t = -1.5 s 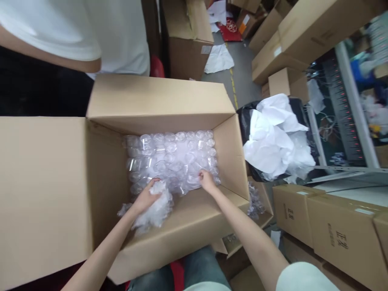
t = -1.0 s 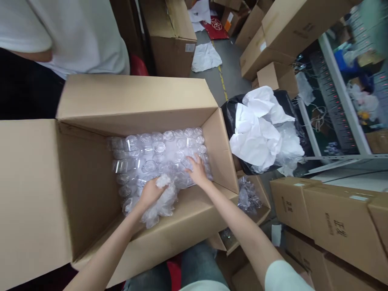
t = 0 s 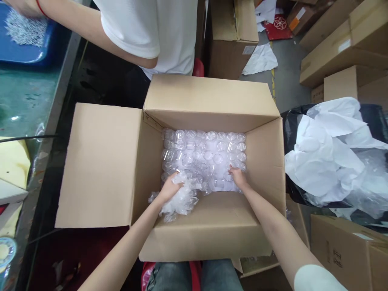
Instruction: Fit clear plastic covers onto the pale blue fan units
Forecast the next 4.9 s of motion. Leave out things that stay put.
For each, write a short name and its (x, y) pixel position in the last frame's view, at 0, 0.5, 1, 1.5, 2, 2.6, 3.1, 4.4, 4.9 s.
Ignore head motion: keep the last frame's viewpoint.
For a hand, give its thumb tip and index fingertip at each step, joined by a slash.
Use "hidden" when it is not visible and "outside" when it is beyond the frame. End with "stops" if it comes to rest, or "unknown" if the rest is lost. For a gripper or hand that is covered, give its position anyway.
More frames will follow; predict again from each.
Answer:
crumpled bunch of clear plastic wrappers: (181, 196) (199, 199) (181, 196) (191, 201) (198, 193) (183, 197) (178, 199) (202, 178) (192, 192)
left hand: (186, 179)/(184, 179) (211, 188)/(209, 181) (192, 179)/(190, 182) (199, 181)/(197, 184) (205, 183)/(205, 166) (187, 178)/(186, 180) (183, 179)/(181, 182) (204, 167)/(203, 170) (198, 180)/(198, 182)
right hand: (226, 172)/(227, 171) (206, 181)/(207, 182) (224, 161)/(224, 151) (227, 157)/(227, 153) (217, 160)/(219, 161) (207, 147)/(207, 144) (212, 150)/(214, 149) (215, 145)/(215, 144) (229, 136)/(230, 136)

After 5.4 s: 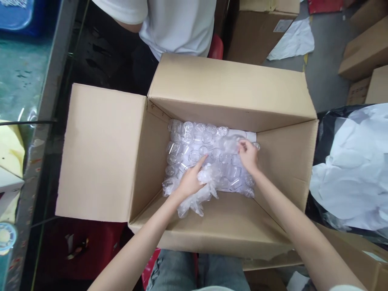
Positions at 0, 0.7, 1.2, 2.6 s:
crumpled bunch of clear plastic wrappers: (197, 191) (205, 199) (193, 199) (201, 211)
left hand: (205, 181)/(209, 157) (211, 180)/(212, 182) (202, 191)/(201, 192) (207, 196)/(207, 197)
right hand: (236, 142)/(237, 143) (234, 159)/(234, 155) (247, 151)/(248, 151) (245, 161)/(246, 161)

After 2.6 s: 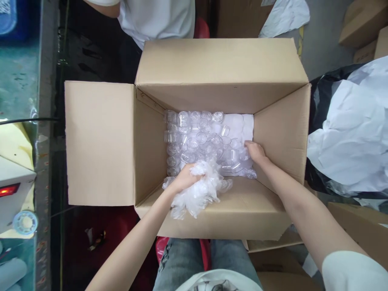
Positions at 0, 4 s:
crumpled bunch of clear plastic wrappers: (199, 190) (343, 141)
left hand: (204, 176)/(204, 177) (358, 132)/(368, 113)
right hand: (243, 143)/(243, 143) (351, 137)/(343, 135)

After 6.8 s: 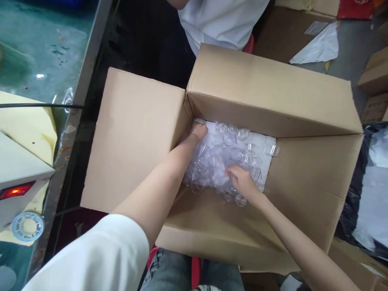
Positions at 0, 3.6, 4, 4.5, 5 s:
small bunch of clear plastic wrappers: hidden hidden (200, 222) (202, 189) (218, 199)
right hand: (232, 169)/(228, 173) (274, 178)/(273, 174) (238, 201)/(233, 201) (235, 157)/(236, 153) (230, 153)/(232, 156)

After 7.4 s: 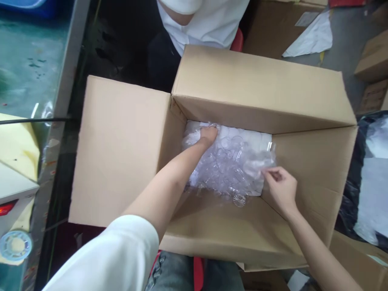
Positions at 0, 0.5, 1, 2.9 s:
small bunch of clear plastic wrappers: (196, 136) (211, 134) hidden hidden
single clear plastic wrapper: (257, 165) (245, 202) (255, 211) hidden
left hand: (221, 136)/(218, 132) (216, 128)/(212, 129) unknown
right hand: (265, 171)/(266, 171) (255, 206)/(249, 208) (265, 211)/(263, 213) unknown

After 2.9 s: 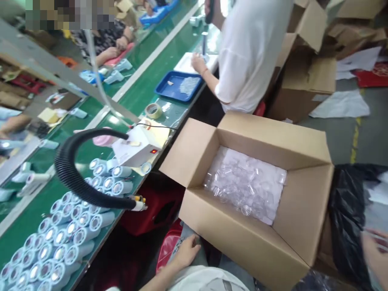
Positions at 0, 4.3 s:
left hand: (202, 243)/(203, 241) outside/(90, 277)

